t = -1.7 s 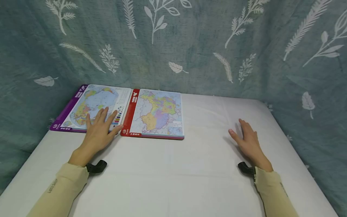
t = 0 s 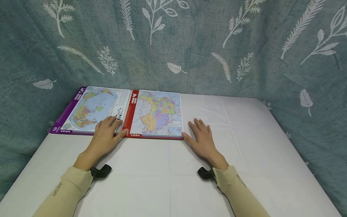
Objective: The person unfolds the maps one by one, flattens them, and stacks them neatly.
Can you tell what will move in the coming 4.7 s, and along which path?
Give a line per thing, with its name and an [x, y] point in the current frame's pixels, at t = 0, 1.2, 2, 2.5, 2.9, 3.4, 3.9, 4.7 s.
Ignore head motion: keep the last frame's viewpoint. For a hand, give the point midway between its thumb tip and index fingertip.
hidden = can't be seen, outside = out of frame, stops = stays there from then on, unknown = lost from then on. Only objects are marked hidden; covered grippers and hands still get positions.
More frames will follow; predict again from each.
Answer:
red-edged folding China map: [155, 114] [155, 112] [155, 112] [159, 110] [160, 109] [164, 108] [169, 107] [181, 102]
right hand: [190, 128] [183, 127] [185, 127] [190, 127] [193, 127] [199, 127] [206, 127] [219, 128]

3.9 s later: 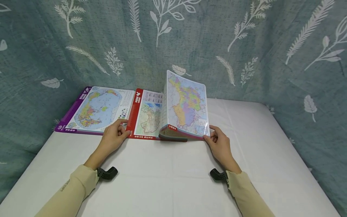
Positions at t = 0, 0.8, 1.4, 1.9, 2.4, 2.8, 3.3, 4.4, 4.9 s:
red-edged folding China map: [173, 109] [185, 104] [198, 100] [204, 104] [207, 106] [209, 107] [211, 109] [212, 112] [212, 115]
right hand: [209, 130] [222, 131] [232, 132] [242, 133] [250, 135] [255, 136] [264, 137] [276, 139] [280, 140]

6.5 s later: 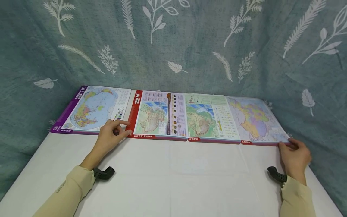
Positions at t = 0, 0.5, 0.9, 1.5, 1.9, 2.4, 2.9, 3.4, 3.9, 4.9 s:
purple-edged folding world map: [93, 109] [93, 109] [93, 109] [93, 109] [93, 109] [93, 109] [95, 110] [95, 111] [95, 110] [102, 111]
left hand: [135, 127] [130, 123] [121, 118] [107, 115] [93, 113] [74, 114] [68, 121] [69, 122] [68, 122] [74, 121]
right hand: [287, 140] [272, 133] [243, 127] [200, 123] [181, 122] [159, 123] [138, 124] [128, 129] [124, 131] [129, 130]

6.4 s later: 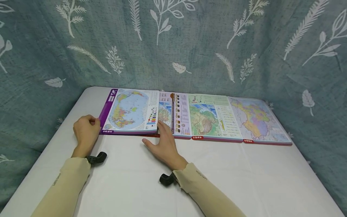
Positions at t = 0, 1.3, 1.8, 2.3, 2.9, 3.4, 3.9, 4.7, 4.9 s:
purple-edged folding world map: [131, 111] [148, 112] [153, 112] [158, 113] [163, 112] stops
left hand: [104, 120] [122, 123] [129, 124] [134, 125] [139, 125] stops
right hand: [155, 129] [174, 133] [179, 133] [185, 132] [189, 132] [191, 131] [193, 131] [194, 128] [194, 127]

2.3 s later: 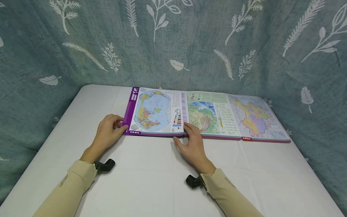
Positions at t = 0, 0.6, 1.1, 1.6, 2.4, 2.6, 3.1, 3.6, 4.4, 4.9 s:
purple-edged folding world map: [156, 111] [160, 111] [161, 111] [161, 110] [162, 110] [162, 110] [167, 107] [171, 106] [176, 106] [179, 104]
right hand: [182, 131] [187, 130] [190, 129] [191, 129] [192, 126] [192, 125] [198, 123] [204, 123] [212, 123] [217, 122]

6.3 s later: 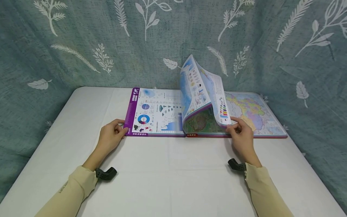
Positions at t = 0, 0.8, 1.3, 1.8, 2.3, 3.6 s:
purple-edged folding world map: [192, 96] [203, 98] [206, 100] [208, 101] [208, 102] [208, 110]
right hand: [231, 120] [242, 125] [252, 128] [260, 129] [265, 127] [279, 129]

